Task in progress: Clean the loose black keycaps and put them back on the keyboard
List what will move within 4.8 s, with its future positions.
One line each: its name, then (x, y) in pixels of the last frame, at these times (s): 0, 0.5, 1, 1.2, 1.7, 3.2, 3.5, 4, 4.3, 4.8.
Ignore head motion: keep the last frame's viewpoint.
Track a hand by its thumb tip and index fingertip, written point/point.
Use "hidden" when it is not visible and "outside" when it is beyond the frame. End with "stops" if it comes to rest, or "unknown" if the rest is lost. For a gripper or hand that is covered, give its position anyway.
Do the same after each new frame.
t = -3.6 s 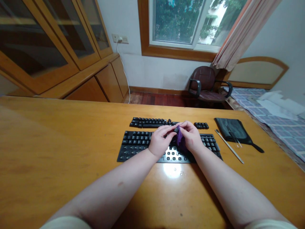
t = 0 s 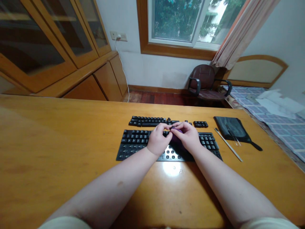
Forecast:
purple cleaning cloth: (176, 137) (176, 137) (176, 136) (176, 137) (177, 139) (181, 137) (205, 138) hidden hidden hidden
black keycap: (171, 130) (171, 129) (172, 127) (173, 128) (174, 127) (174, 125) (194, 122) (175, 147) stops
left hand: (169, 132)/(169, 130) (171, 132)/(170, 133) (170, 131)/(168, 131) (172, 132)/(168, 133) (173, 131)/(166, 131) (167, 127)/(170, 124) (170, 131)/(175, 130) stops
right hand: (173, 130)/(176, 131) (174, 128)/(178, 130) (175, 128)/(178, 129) (175, 127)/(179, 130) (178, 125)/(182, 127) (176, 128)/(175, 124) (194, 125)/(195, 120) (178, 148)/(175, 145) (177, 148)/(174, 146) (179, 151)/(174, 149)

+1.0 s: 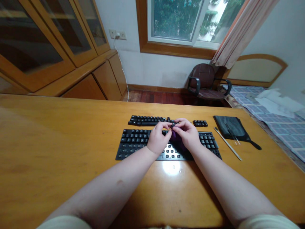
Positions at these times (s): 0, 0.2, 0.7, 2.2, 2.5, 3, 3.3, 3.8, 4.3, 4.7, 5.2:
purple cleaning cloth: (175, 135) (176, 136) (177, 138) (180, 137) (204, 138) hidden hidden hidden (194, 158) (181, 133) (178, 127)
black keycap: (172, 127) (172, 127) (174, 126) (173, 124) (194, 121) (175, 146) (174, 146) (175, 146) (174, 146) hidden hidden
left hand: (170, 130)/(168, 131) (171, 131)/(167, 133) (173, 130)/(166, 130) (167, 126)/(170, 123) (170, 131)/(175, 130) (168, 130)/(172, 129) (168, 129)/(172, 130) (166, 130)/(172, 130) (164, 128)/(170, 127) (183, 144)/(182, 126) (180, 143)/(182, 129)
right hand: (174, 127)/(177, 128) (175, 126)/(179, 129) (177, 124)/(181, 127) (175, 127)/(175, 124) (194, 125)/(195, 119) (177, 147)/(175, 144) (177, 148)/(174, 145) (179, 150)/(174, 148) (197, 130)/(192, 131) (182, 109)/(182, 108) (168, 115)/(170, 114)

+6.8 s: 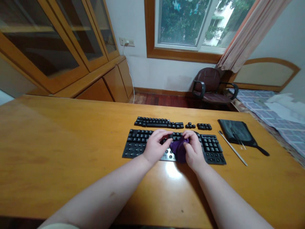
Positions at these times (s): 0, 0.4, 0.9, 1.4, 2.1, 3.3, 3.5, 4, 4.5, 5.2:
black keycap: (171, 136) (173, 138) (173, 139) (175, 139) (175, 139) (175, 139) (175, 138) (174, 138) (175, 139) (176, 141)
right hand: (185, 142)/(185, 138) (180, 140)/(180, 141) (179, 142)/(174, 135) (180, 141)/(176, 135) (177, 142)/(177, 141) (179, 141)/(176, 139) (178, 141)/(175, 137) (179, 141)/(176, 138) stops

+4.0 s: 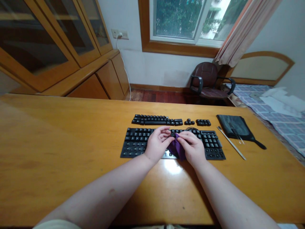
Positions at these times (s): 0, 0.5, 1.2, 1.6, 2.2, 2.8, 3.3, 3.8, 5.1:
purple cleaning cloth: (177, 147) (177, 148) (180, 147) (182, 147) (180, 148) (191, 144) hidden hidden (181, 135)
black keycap: (173, 135) (175, 136) (175, 138) (178, 138) (173, 139) (185, 133) (173, 144) (173, 145) hidden
left hand: (174, 139)/(170, 127) (173, 138)/(174, 132) (174, 141)/(176, 135) (176, 142)/(174, 137) (171, 142)/(174, 137) (169, 138)/(175, 136) (166, 137)/(171, 136) (166, 138)/(172, 136) (181, 148)/(180, 128)
right hand: (179, 138)/(176, 136) (177, 139)/(175, 137) (178, 137)/(177, 136) (184, 134)/(183, 134) (174, 142)/(174, 137) (187, 136)/(186, 130) (176, 146)/(173, 143) (175, 145)/(173, 146) (173, 116)/(175, 116)

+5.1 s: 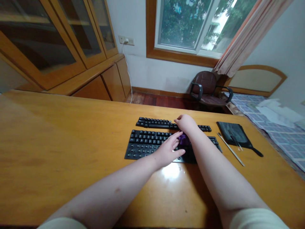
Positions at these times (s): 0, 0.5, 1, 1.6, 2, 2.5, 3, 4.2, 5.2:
purple cleaning cloth: (183, 139) (180, 133) (178, 128) (184, 148) (180, 139) (172, 142) (173, 142) stops
black keycap: (173, 123) (171, 122) (170, 121) (174, 133) stops
left hand: (185, 151)/(184, 133) (181, 147)/(179, 128) (180, 147)/(180, 129) (175, 134)/(174, 129) (173, 134)/(171, 128) (171, 134)/(171, 131) (172, 135)/(170, 129) (171, 133)/(170, 129) (171, 133)/(170, 126)

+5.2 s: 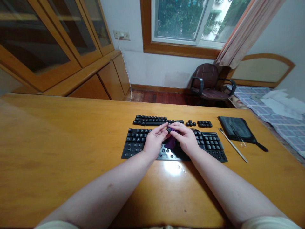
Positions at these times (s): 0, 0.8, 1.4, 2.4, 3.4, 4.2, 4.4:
purple cleaning cloth: (171, 142) (173, 144) (173, 142) (188, 142) hidden hidden hidden
black keycap: (169, 130) (169, 132) (169, 129) (175, 130) (169, 146) stops
left hand: (168, 131)/(167, 123) (170, 132)/(160, 132) (168, 130)/(158, 132) (168, 132)/(165, 133) (161, 128)/(161, 129) stops
right hand: (171, 133)/(168, 128) (171, 135)/(166, 129) (174, 132)/(168, 126) (175, 132)/(175, 127) (172, 148)/(170, 145) (171, 154)/(173, 153) (171, 155)/(173, 155)

